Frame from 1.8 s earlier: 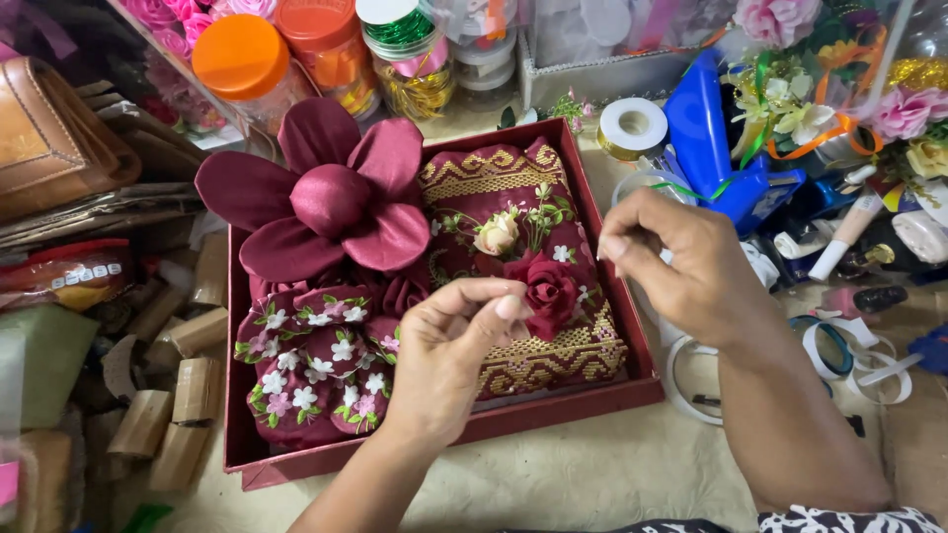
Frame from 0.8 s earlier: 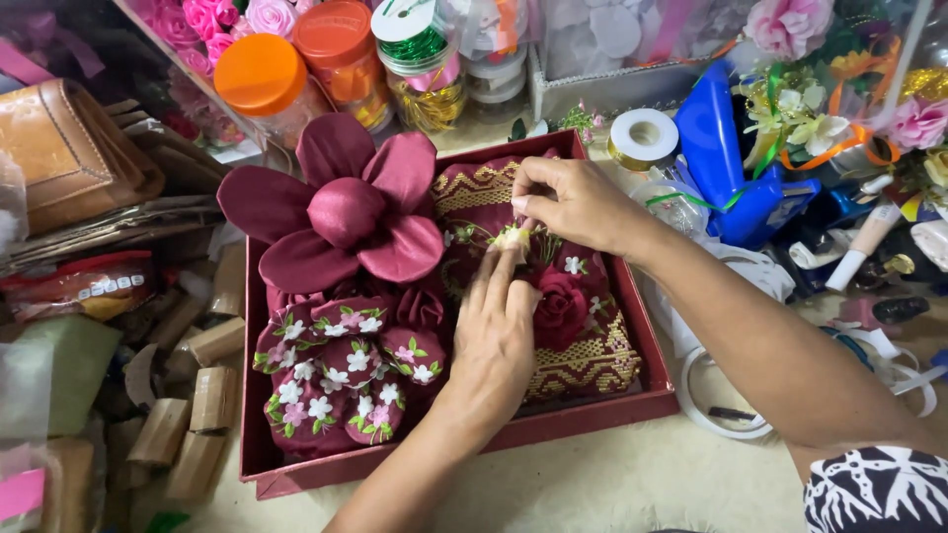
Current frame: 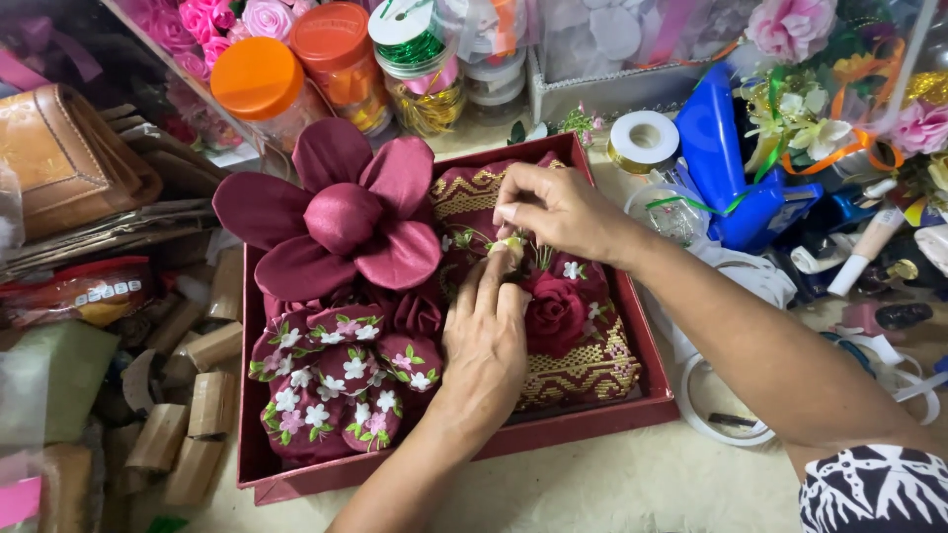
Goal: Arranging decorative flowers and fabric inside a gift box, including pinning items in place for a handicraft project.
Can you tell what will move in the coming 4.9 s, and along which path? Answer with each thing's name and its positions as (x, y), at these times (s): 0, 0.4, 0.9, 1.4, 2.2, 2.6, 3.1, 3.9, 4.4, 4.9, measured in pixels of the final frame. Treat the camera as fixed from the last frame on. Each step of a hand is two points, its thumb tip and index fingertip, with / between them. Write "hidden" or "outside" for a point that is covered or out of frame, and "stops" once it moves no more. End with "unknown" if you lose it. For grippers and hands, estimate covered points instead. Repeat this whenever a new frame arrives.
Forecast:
left hand: (526, 304)/(516, 308) (525, 304)/(515, 307) (522, 302)/(518, 308) (527, 306)/(519, 306) (516, 306)/(519, 313) (518, 307)/(518, 313) (518, 298)/(514, 303) (486, 304)/(491, 301) (501, 307)/(509, 305) (520, 315)/(530, 303)
right hand: (498, 210)/(498, 214) (516, 206)/(515, 204) (509, 207)/(508, 209) (516, 205)/(514, 208) (512, 221)/(521, 222) (511, 220)/(516, 221) (510, 220)/(515, 217) (514, 222)/(512, 229) (513, 217)/(515, 228) (553, 277)/(555, 292)

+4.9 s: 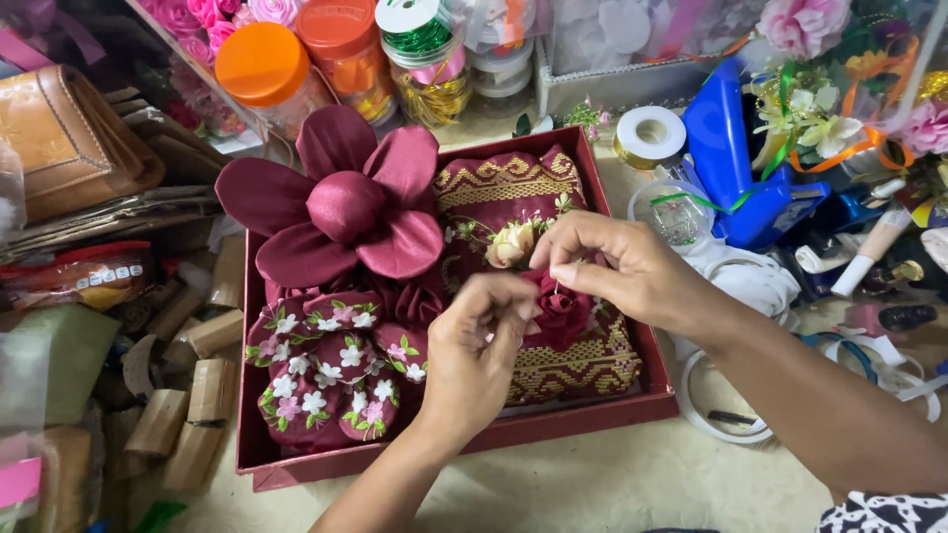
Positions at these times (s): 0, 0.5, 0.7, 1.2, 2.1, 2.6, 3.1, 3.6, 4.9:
straight pin: hidden hidden hidden (551, 305) (603, 255) (589, 270) (575, 269) hidden hidden
left hand: (523, 306)/(533, 294) (564, 331)/(575, 323) (563, 328)/(562, 355) (555, 326)/(565, 321) (528, 310)/(538, 285) (520, 303)/(528, 277) (503, 384)/(522, 364) (563, 413)/(534, 346) (560, 413)/(531, 345)
right hand: (557, 268)/(559, 284) (567, 297)/(569, 314) (562, 301)/(549, 291) (578, 326)/(561, 311) (625, 245)/(617, 250) (602, 259)/(598, 265) (587, 271)/(585, 274) (477, 313)/(487, 318) (505, 298)/(502, 310)

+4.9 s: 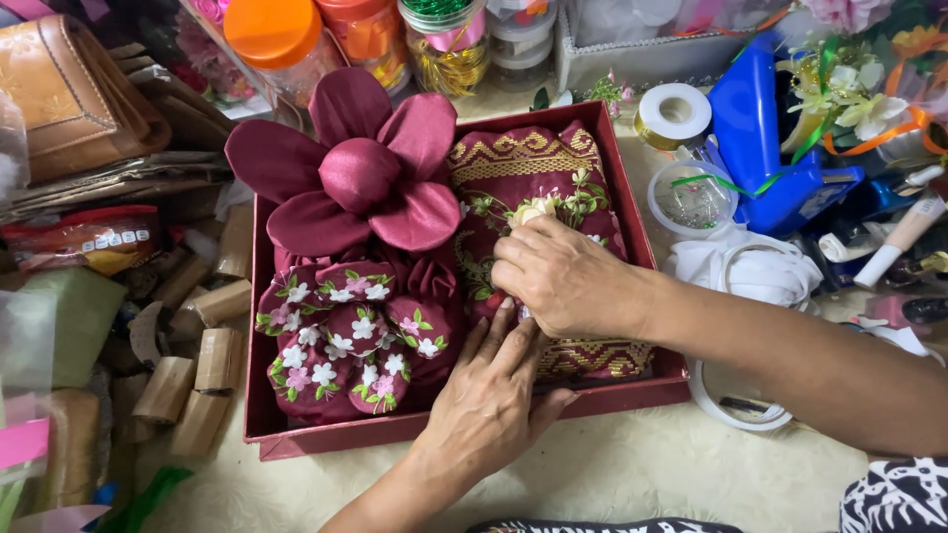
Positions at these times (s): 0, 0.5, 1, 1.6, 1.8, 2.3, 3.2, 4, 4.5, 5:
right hand: (520, 274)/(517, 286) (527, 280)/(521, 288) (520, 287)/(518, 290) (534, 281)/(525, 289) (534, 280)/(527, 286) (523, 293)/(518, 285) (525, 289)/(520, 295) (531, 288)/(516, 295) (532, 298)/(516, 299) (539, 295)/(526, 282)

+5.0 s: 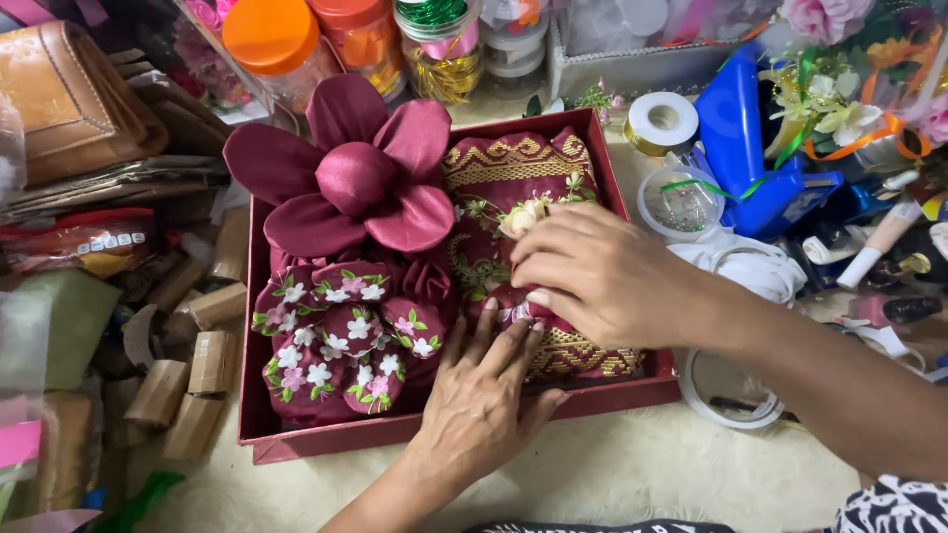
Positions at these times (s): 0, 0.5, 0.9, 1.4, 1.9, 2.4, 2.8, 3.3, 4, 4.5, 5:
left hand: (563, 392)/(537, 326) (527, 367)/(526, 352) (563, 400)/(533, 320) (506, 313)/(512, 296) (492, 308)/(496, 299) (491, 307)/(499, 297) (496, 301)/(504, 295) (493, 314)/(500, 308) (504, 320)/(506, 317) (509, 325)/(510, 317) (503, 335)/(508, 334)
right hand: (528, 295)/(516, 283) (571, 347)/(548, 336) (559, 391)/(563, 394) (610, 293)/(610, 302) (602, 307)/(605, 314) (589, 316)/(595, 323) stops

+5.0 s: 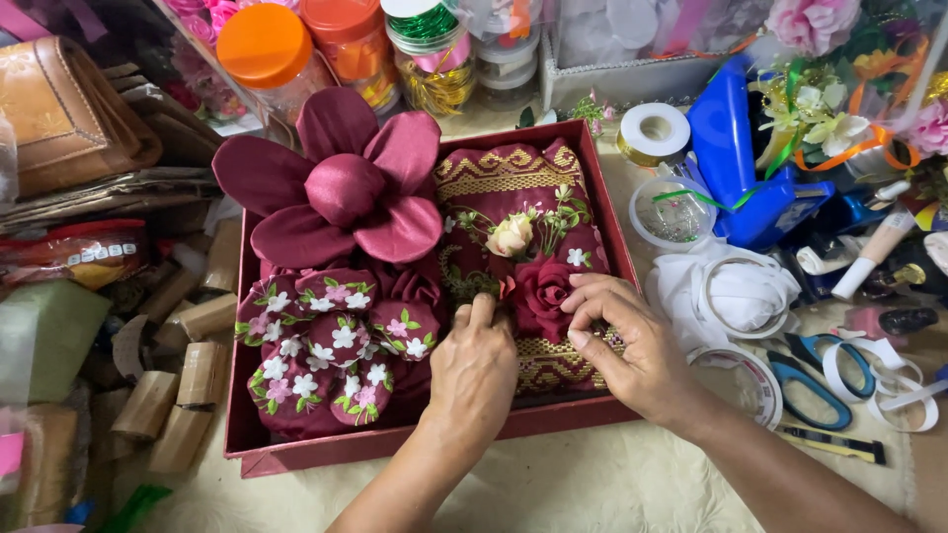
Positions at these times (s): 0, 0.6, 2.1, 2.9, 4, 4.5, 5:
left hand: (493, 346)/(498, 346) (494, 332)/(498, 328) (488, 322)/(491, 318) (499, 316)/(490, 288) (546, 284)/(559, 257) (563, 311)/(561, 276) (583, 304)/(571, 259)
right hand: (574, 331)/(577, 335) (572, 331)/(576, 331) (567, 332)/(575, 332) (567, 333)/(574, 334) (590, 318)/(591, 321) (639, 289)/(634, 294) (615, 269)/(608, 274)

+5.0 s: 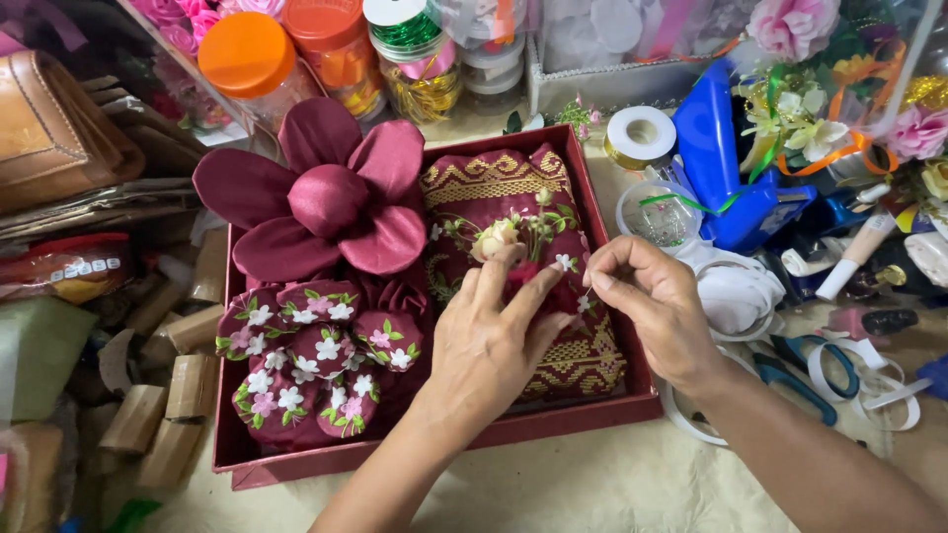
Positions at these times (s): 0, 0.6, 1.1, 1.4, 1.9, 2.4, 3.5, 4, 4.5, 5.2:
straight pin: (587, 287) (570, 310) (579, 304) (580, 264) (566, 264) (556, 274) (546, 276) (549, 276) (550, 268) (547, 268)
left hand: (568, 312)/(556, 267) (571, 329)/(570, 321) (570, 315)/(566, 308) (576, 304)/(549, 253) (545, 322)/(539, 285) (540, 318)/(533, 302) (518, 330)/(534, 308) (517, 328)/(532, 314) (530, 319)/(535, 313) (538, 317)/(542, 288)
right hand: (601, 276)/(594, 281) (581, 309)/(580, 318) (592, 305)/(595, 317) (590, 252)/(588, 252) (575, 250)/(573, 257) (563, 262)/(560, 268) (558, 266)/(563, 274) (554, 266)/(560, 272) (558, 258)/(559, 267) (553, 255)/(555, 268)

